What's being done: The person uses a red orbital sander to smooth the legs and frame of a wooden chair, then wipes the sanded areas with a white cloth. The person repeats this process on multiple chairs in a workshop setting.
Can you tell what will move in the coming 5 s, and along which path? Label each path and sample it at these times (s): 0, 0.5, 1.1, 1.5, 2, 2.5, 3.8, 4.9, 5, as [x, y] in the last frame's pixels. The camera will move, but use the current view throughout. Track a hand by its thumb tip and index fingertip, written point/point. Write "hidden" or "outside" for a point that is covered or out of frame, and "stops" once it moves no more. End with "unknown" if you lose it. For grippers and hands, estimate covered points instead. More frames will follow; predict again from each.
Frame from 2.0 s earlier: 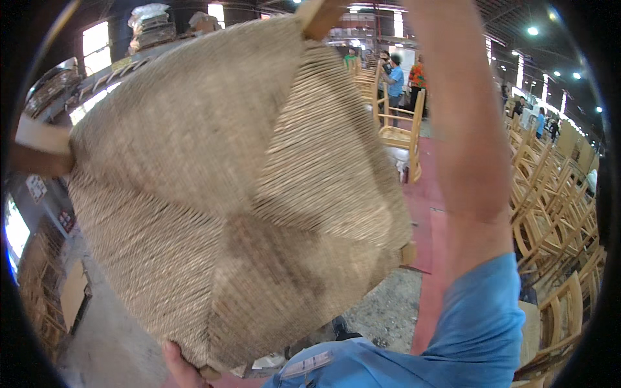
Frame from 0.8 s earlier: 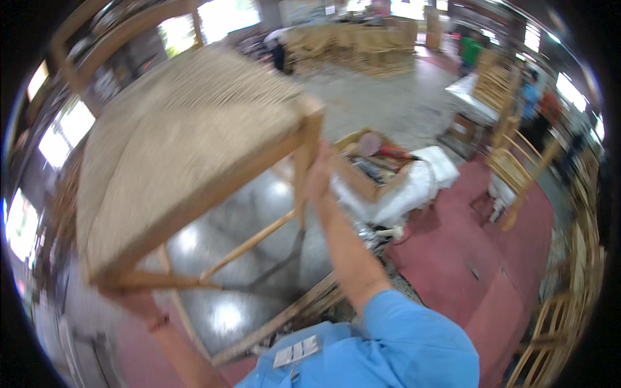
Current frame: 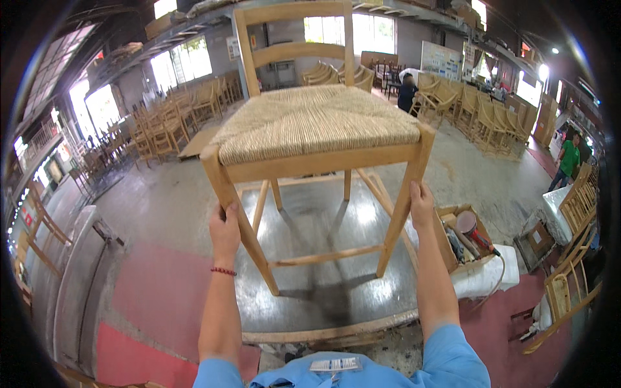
wooden chair with woven seat: [315, 141] [309, 134] [315, 129] [319, 139] [334, 154] hidden hidden [545, 243] [546, 244]
left hand: [229, 200]/[230, 198] [231, 197]/[230, 197] [223, 163]/[229, 169] [211, 181]/[218, 186] [233, 290]/[218, 277] outside unknown
right hand: [414, 179]/[408, 178] [406, 186]/[405, 183] [396, 135]/[391, 152] [422, 155]/[402, 167] [592, 154]/[562, 95] unknown

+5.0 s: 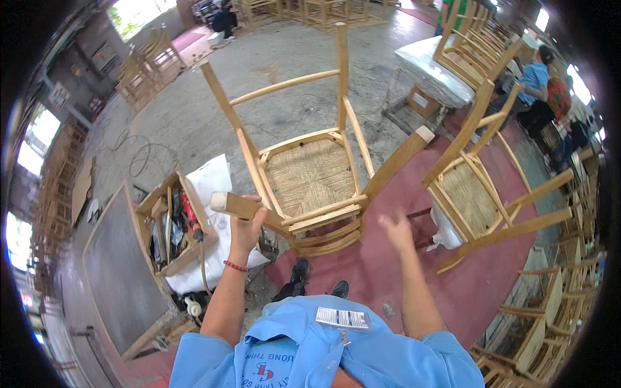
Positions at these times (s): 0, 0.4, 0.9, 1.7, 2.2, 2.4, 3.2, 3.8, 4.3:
red orbital sander: [189, 213] [189, 213] [189, 213] [190, 206] [165, 185] [249, 197] [329, 185] [311, 174] [244, 195]
left hand: [261, 212]/[256, 201] [258, 217]/[251, 205] [276, 205]/[265, 193] [209, 216]/[206, 217] [213, 259]/[203, 223] [270, 289]/[268, 231] [283, 184]/[264, 177] [284, 189]/[266, 180] [283, 194]/[264, 180]
right hand: [381, 222]/[398, 209] [394, 161]/[399, 160] [396, 116]/[399, 113] [317, 295]/[323, 291] [166, 230]/[185, 174] [231, 232]/[241, 178] [338, 220]/[351, 158] [329, 213]/[334, 149] [261, 228]/[274, 169]

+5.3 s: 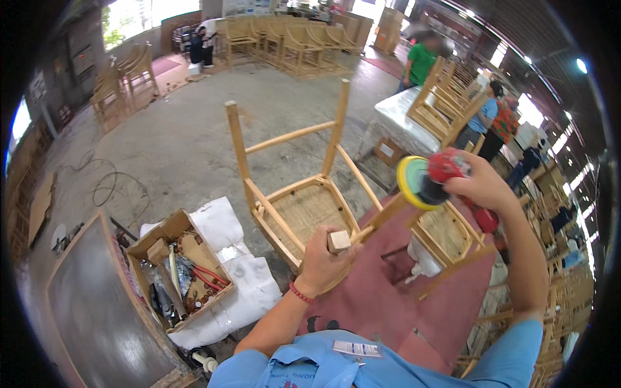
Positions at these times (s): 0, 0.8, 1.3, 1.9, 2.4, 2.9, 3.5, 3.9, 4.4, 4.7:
red orbital sander: [444, 177] [458, 160] [460, 159] [425, 88] [358, 68] [364, 69] [269, 67] [249, 69] [279, 69] [408, 63]
left hand: [355, 242]/[339, 230] [325, 231]/[324, 234] [328, 234]/[329, 235] [333, 242]/[332, 242] [339, 243]/[335, 249] [342, 240]/[338, 245] [346, 240]/[344, 241] [347, 244]/[344, 242] [348, 243]/[347, 240] [348, 239]/[347, 237]
right hand: [447, 184]/[444, 159] [462, 165]/[455, 152] [463, 165]/[458, 151] [426, 89]/[424, 82] [357, 68]/[360, 65] [364, 67]/[366, 66] [272, 67]/[266, 63] [245, 75]/[244, 65] [279, 70]/[280, 61] [410, 63]/[407, 57]

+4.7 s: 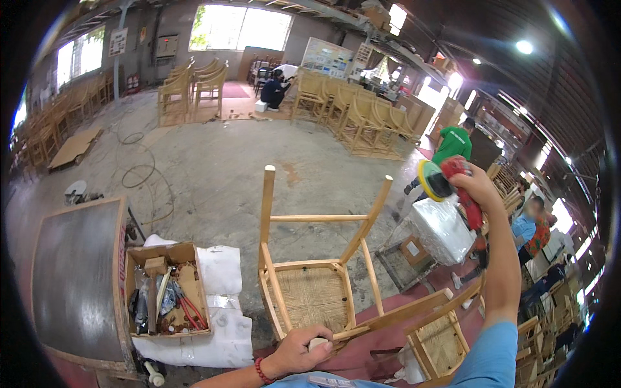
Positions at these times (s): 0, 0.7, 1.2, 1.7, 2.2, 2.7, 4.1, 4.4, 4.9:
red orbital sander: [452, 180] [440, 357] [188, 334] [181, 273] [186, 288] stops
white cloth-wrapped applicator: [154, 374] [154, 374] [154, 374] [154, 374] [154, 374] [155, 368] [366, 322] [336, 302] [364, 322]
left hand: [329, 345]/[330, 342] [358, 387]/[353, 369] [229, 374]/[215, 350] [204, 296]/[192, 288] [176, 349]/[175, 344] [167, 376]/[153, 370] [329, 338]/[315, 314] [328, 333]/[314, 323] [330, 336]/[316, 326]
right hand: [454, 180]/[453, 172] [445, 345]/[428, 332] [236, 347]/[236, 328] outside [317, 379]/[317, 378] [313, 381]/[313, 379] [338, 345]/[344, 323] [320, 324]/[327, 300] [332, 340]/[340, 314]

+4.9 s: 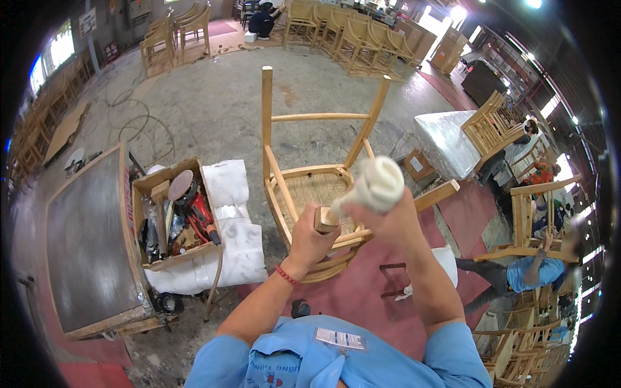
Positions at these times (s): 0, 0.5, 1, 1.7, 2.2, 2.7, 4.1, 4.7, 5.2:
white cloth-wrapped applicator: [374, 187] [463, 168] [489, 172] [470, 159] [471, 175] [417, 48] [301, 38] [266, 47] [278, 48]
left hand: [340, 222]/[325, 211] [324, 216]/[314, 213] [307, 216]/[299, 212] [312, 218]/[305, 215] [317, 221]/[309, 218] [320, 231]/[307, 224] [330, 237]/[318, 230] [328, 238]/[318, 232] [331, 238]/[314, 226]
right hand: [343, 210]/[349, 181] [440, 170]/[446, 159] [473, 177]/[474, 165] [453, 174]/[457, 163] [460, 180]/[464, 172] [408, 60]/[413, 59] [293, 55]/[295, 56] [259, 63]/[262, 58] [268, 66]/[271, 59]

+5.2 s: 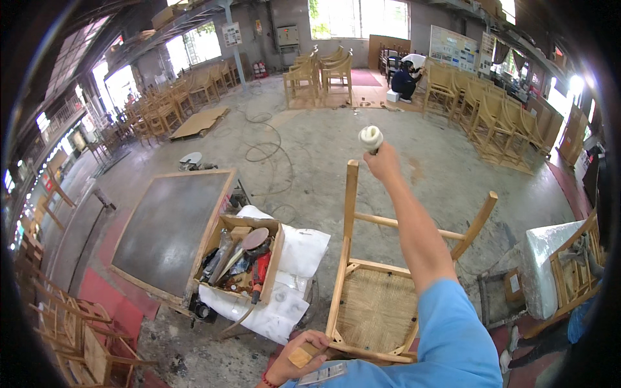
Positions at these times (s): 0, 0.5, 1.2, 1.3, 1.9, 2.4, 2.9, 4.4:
wooden chair with woven seat: [376, 308] [376, 308] [376, 308] [376, 308] [376, 308] [379, 307] [381, 310] outside
white cloth-wrapped applicator: [371, 139] [270, 300] [207, 313] [206, 313] [199, 317] stops
left hand: [325, 359]/[319, 341] [268, 297]/[270, 290] [210, 318]/[206, 319] [210, 316]/[206, 318] [205, 318]/[193, 313] [306, 316]/[314, 315] [333, 299]/[328, 305] outside
right hand: [361, 156]/[368, 147] [282, 290]/[263, 280] [395, 339]/[401, 328] [402, 346]/[409, 333] [416, 374]/[420, 371] [439, 356]/[450, 348] [445, 349]/[451, 348] unknown

